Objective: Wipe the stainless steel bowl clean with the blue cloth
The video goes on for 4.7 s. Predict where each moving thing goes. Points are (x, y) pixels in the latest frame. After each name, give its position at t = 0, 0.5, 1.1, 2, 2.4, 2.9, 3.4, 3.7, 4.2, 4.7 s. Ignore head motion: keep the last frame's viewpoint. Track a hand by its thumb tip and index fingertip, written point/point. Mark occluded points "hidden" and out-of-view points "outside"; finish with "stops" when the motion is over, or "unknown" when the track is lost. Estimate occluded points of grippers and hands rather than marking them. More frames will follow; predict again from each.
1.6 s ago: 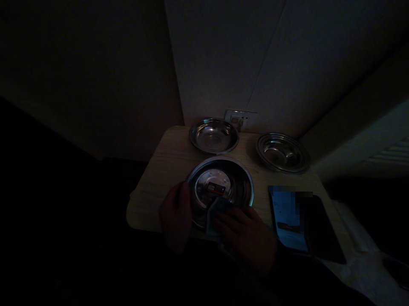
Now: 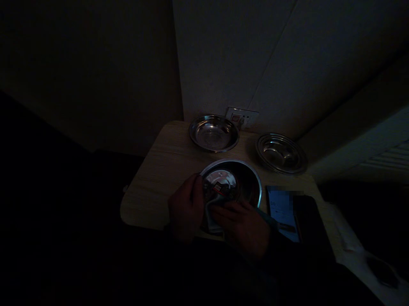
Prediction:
large stainless steel bowl with sticker: (229, 196) (227, 192) (228, 192) (227, 191) (224, 191) (226, 191) (227, 191) (221, 188) (223, 198) (225, 203)
blue cloth: (216, 217) (215, 209) (218, 210) (224, 208) (218, 206) (218, 207) (231, 209) (206, 202) (220, 228) (213, 221)
left hand: (199, 180)/(203, 177) (201, 175)/(204, 175) (201, 172)/(205, 173) (200, 172)/(203, 174) (199, 171)/(201, 173) (198, 172)/(201, 173) (198, 173)/(201, 174) (194, 173)/(196, 173) (194, 173)/(196, 176) (187, 192)/(188, 184)
right hand: (220, 220)/(210, 213) (221, 217)/(209, 215) (223, 215)/(212, 212) (228, 217)/(219, 214) (225, 215)/(216, 212) (226, 217)/(218, 214) (232, 215)/(227, 214) (209, 211)/(197, 203) (222, 241)/(213, 226) (215, 226)/(206, 215)

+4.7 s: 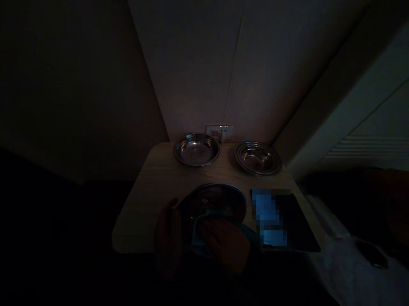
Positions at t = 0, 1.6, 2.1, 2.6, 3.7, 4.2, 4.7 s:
large stainless steel bowl with sticker: (211, 214) (206, 205) (210, 208) (211, 209) (208, 212) (213, 217) (216, 222)
blue cloth: (203, 234) (215, 213) (206, 232) (205, 233) (206, 209) (209, 216) (214, 224)
left hand: (174, 209)/(176, 202) (179, 198)/(179, 194) (181, 201)/(182, 197) (181, 203)/(182, 198) (177, 212)/(178, 205) (179, 204)/(182, 206) (184, 204)/(187, 203)
right hand: (206, 239)/(196, 229) (219, 219)/(214, 217) (215, 242)/(210, 236) (213, 243)/(203, 235) (211, 206)/(203, 198) (215, 213)/(207, 210) (219, 222)/(210, 219)

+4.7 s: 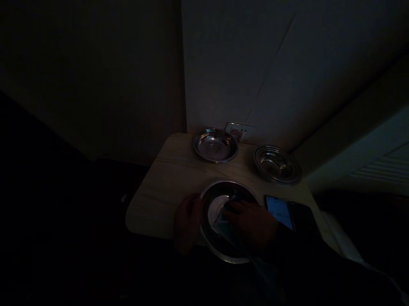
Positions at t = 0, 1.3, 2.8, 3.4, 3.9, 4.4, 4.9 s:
right hand: (232, 221)/(222, 215) (226, 219)/(218, 216) (229, 225)/(218, 222) (225, 215)/(218, 214) (227, 212)/(221, 209) (226, 215)/(220, 212) (226, 215)/(219, 211)

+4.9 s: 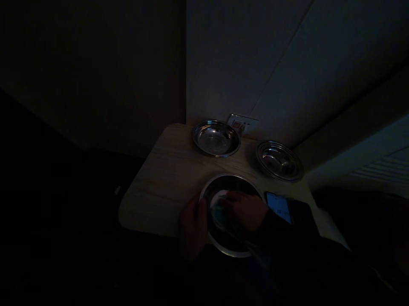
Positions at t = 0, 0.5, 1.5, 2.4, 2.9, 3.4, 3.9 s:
blue cloth: (223, 215) (224, 225) (224, 217) (224, 227) (226, 223) (223, 225) (221, 224)
right hand: (227, 212)/(219, 208) (228, 221)/(219, 219) (228, 215)/(220, 211) (229, 221)/(222, 222) (232, 214)/(223, 212) (226, 213)/(220, 209) (225, 213)/(219, 210)

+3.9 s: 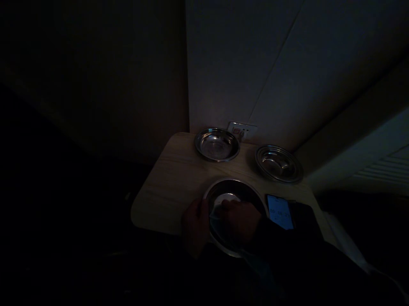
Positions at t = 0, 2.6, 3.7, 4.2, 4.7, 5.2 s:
large stainless steel bowl with sticker: (235, 217) (235, 213) (234, 214) (232, 212) (230, 209) (232, 208)
blue cloth: (220, 223) (229, 210) hidden (226, 222) (228, 215) (230, 208)
right hand: (225, 212)/(219, 210) (236, 184)/(229, 173) unknown

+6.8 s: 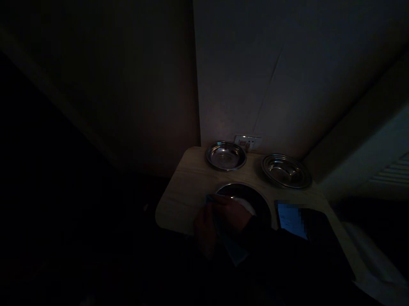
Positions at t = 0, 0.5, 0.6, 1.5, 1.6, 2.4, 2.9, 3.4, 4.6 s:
blue cloth: (224, 229) (224, 228) (227, 217) (233, 216) (233, 215) (229, 225) (232, 220) (237, 233) (233, 217)
right hand: (215, 208)/(205, 202) (219, 204)/(208, 197) (227, 197)/(216, 190) (237, 191)/(230, 185) (234, 192)/(227, 187) (227, 217)/(222, 218) (232, 204)/(228, 205) (227, 225)/(225, 229) (230, 200)/(228, 201)

